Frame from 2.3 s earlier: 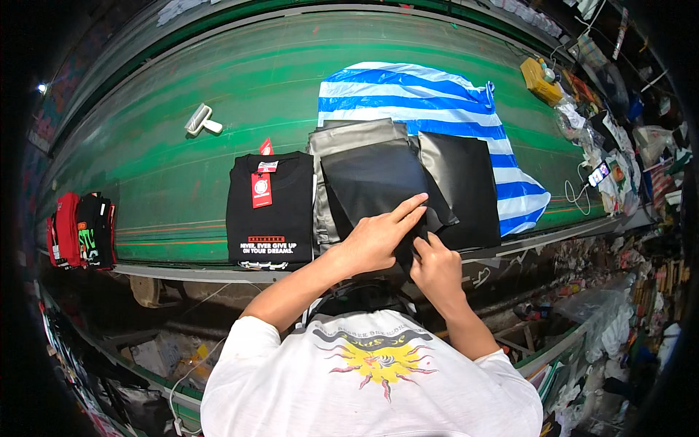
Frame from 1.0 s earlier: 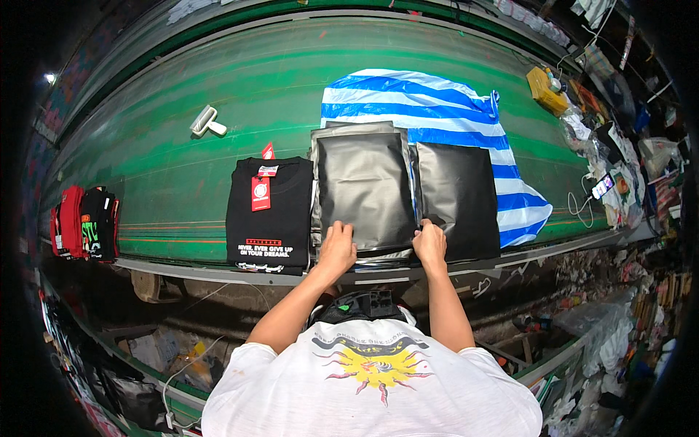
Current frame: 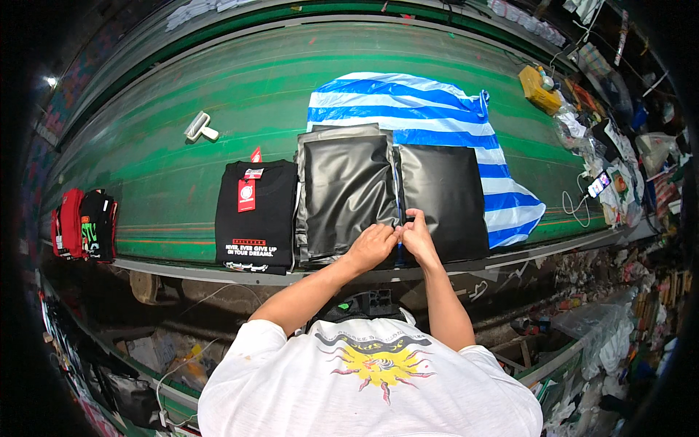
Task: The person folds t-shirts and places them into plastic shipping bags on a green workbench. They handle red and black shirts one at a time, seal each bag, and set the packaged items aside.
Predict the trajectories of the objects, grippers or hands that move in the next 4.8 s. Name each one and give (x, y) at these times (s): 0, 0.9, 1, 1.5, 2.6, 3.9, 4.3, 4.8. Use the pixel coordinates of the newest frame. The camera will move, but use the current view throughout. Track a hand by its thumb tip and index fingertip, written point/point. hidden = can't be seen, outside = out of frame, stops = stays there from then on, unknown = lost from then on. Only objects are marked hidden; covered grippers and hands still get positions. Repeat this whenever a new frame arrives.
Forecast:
black plastic zip bag with a shirt inside: (348, 194) (349, 193) (350, 193) (349, 196) (385, 172) (448, 204) stops
left hand: (395, 244)/(394, 236) (316, 257)/(313, 253) (321, 256)/(316, 249) (324, 240)/(310, 225) (348, 207)/(336, 207) (250, 250)/(230, 254) (242, 251)/(229, 255) (248, 250)/(252, 259)
right hand: (398, 226)/(406, 213) (400, 232)/(405, 222) (398, 233)/(406, 221) (392, 237)/(400, 216) (444, 186)/(442, 176) (363, 258)/(365, 254) (314, 265)/(315, 261) (290, 268)/(292, 264)

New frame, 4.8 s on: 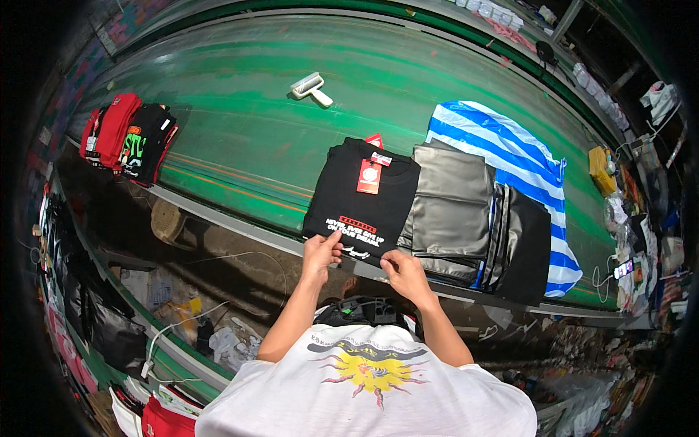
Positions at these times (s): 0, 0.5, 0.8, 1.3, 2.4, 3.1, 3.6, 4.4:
black t-shirt with 'Never, ever give up' print: (363, 200) (363, 197) (363, 218) (389, 238) (449, 238) (463, 224) (541, 230) (538, 250)
left hand: (338, 230)/(337, 240) (352, 219)/(348, 215) (339, 242)/(337, 226) (340, 250)/(344, 234) (412, 250)/(409, 231) (460, 253)/(454, 245) (451, 239)/(447, 222) (445, 262)/(445, 255)
right hand: (384, 263)/(385, 259) (387, 243)/(383, 266) (429, 224)/(394, 226) (436, 221)/(434, 210) (472, 275)/(470, 262) (449, 274)/(449, 265) (547, 282)/(551, 263) (539, 307)/(544, 289)

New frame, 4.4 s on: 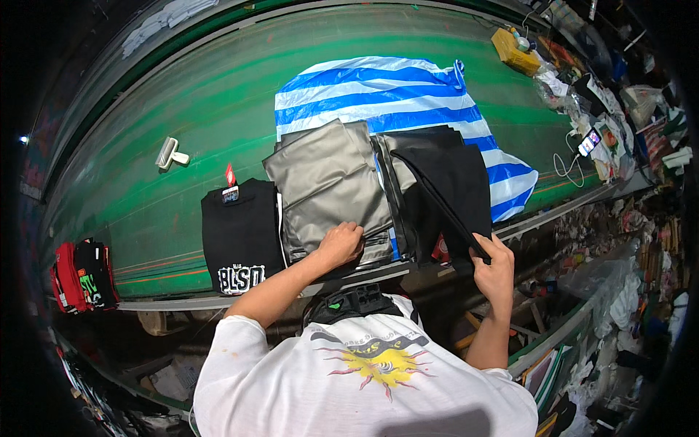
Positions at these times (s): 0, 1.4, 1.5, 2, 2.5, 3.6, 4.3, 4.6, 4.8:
black t-shirt with 'Never, ever give up' print: (446, 191) (366, 247) (364, 249) (358, 238) (351, 234) (348, 214) (361, 249) (346, 253) (355, 253)
black plastic zip bag with frosted front: (331, 186) (320, 182) (320, 181) (320, 181) (316, 178) (332, 199) (337, 190) (329, 190) (328, 191)
left hand: (360, 243)/(357, 236) (313, 250)/(330, 223) (308, 248)/(325, 222) (315, 242)/(335, 204) (320, 243)/(338, 202) (349, 277)/(381, 233) (325, 246)/(305, 228) (311, 251)/(304, 228) (340, 252)/(341, 234)
right hand: (477, 256)/(474, 233) (424, 269)/(414, 253) (417, 270)/(409, 255) (406, 275)/(396, 258) (389, 275)/(374, 259) (366, 251)/(366, 236) (398, 224)/(401, 210) (386, 233)/(392, 220) (386, 234)/(391, 223)

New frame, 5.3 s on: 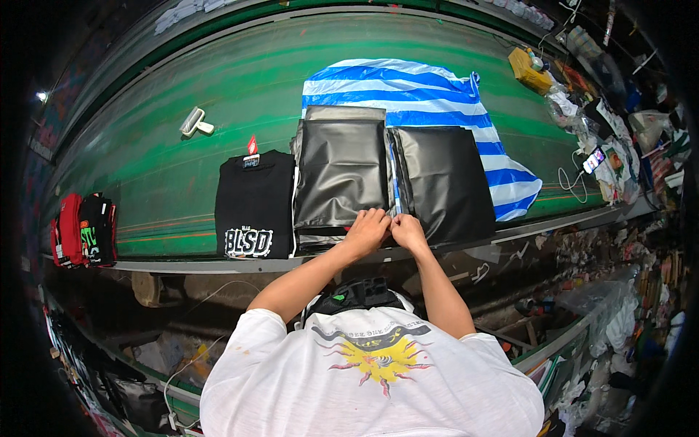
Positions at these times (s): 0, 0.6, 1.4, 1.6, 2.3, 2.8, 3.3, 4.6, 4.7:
black plastic zip bag with frosted front: (342, 175) (343, 176) (350, 177) (346, 174) (353, 172) (352, 171) (354, 171) (356, 177) (355, 176)
left hand: (386, 233)/(388, 223) (373, 232)/(369, 229) (334, 234)/(338, 218) (332, 226)/(329, 212) (333, 242)/(338, 230) (341, 239)/(340, 232) (356, 234)/(355, 224) (339, 239)/(336, 238) (342, 235)/(338, 234)
right hand: (391, 222)/(392, 225) (391, 221)/(393, 227) (389, 207)/(385, 204) (381, 191)/(377, 188) (388, 187)/(385, 183) (390, 185)/(386, 182) (393, 184)/(390, 180) (400, 203)/(397, 199) (400, 201)/(396, 198)

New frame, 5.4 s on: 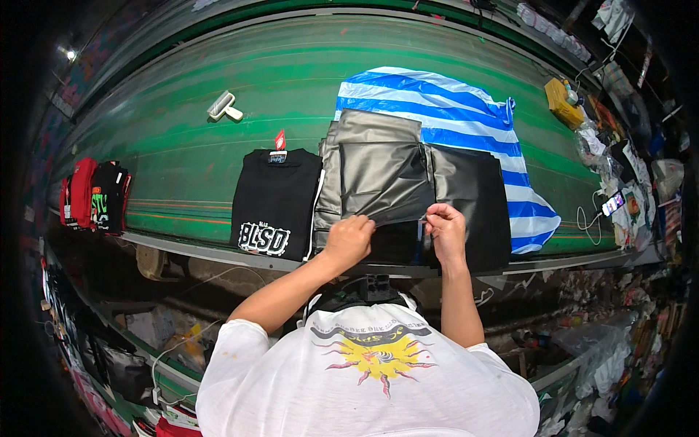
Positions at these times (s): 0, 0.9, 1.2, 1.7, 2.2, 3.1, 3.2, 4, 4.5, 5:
black t-shirt with 'Never, ever give up' print: hidden (381, 187) (389, 215) (379, 213) (473, 187) (471, 207) stops
black plastic zip bag with frosted front: (383, 184) (382, 178) (389, 210) (380, 209) (474, 180) (471, 205) stops
black t-shirt with BLSD print: (275, 204) (275, 204) (275, 204) (275, 204) (275, 204) (276, 204) (278, 205) (265, 205) (257, 246) (346, 224)
left hand: (369, 233)/(369, 226) (292, 129)/(287, 115) (329, 166)/(313, 148) (368, 226)/(362, 196) (477, 237)/(467, 176) (265, 243)/(246, 240) (264, 242)/(246, 244) (262, 244)/(258, 234) (223, 275)/(240, 243) (300, 223)/(317, 201)
right hand: (428, 214)/(427, 210) (490, 147)/(489, 130) (426, 178)/(437, 159) (408, 228)/(417, 210) (493, 213)/(491, 200) (395, 227)/(397, 218) (365, 229)/(366, 221) (337, 195)/(322, 208) (302, 213)/(303, 193) (407, 234)/(393, 210)

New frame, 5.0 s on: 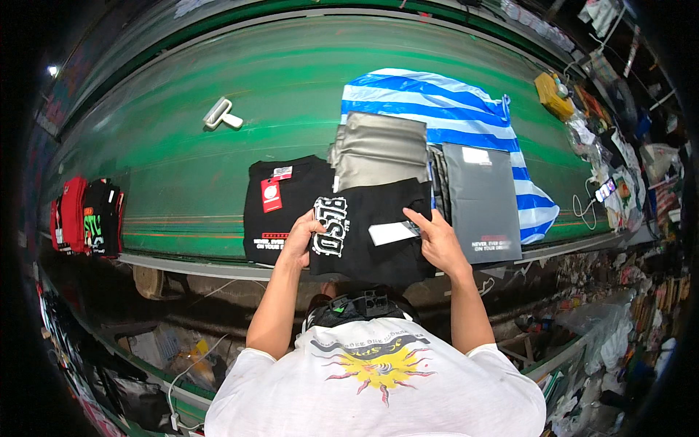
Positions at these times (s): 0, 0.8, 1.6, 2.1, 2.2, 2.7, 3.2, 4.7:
black t-shirt with BLSD print: (371, 231) (386, 202) (382, 197) (386, 204) (386, 205) (404, 203) (405, 203) (411, 230)
glossy black plastic zip bag: (380, 153) (380, 153) (380, 153) (380, 153) (380, 153) (377, 173) (379, 164) (388, 177)
left hand: (323, 233)/(336, 208) (364, 240)/(366, 236) (396, 236)/(387, 238) (361, 251)/(371, 237) (359, 248)/(369, 235) (361, 232)/(368, 227) (364, 228)/(369, 222) (377, 233)/(411, 196)
right hand: (428, 235)/(412, 213) (407, 249)/(410, 240) (395, 248)/(399, 235) (412, 242)/(411, 232) (413, 243)/(411, 236) (430, 236)/(428, 230) (432, 238)/(427, 231) (433, 275)/(431, 256)

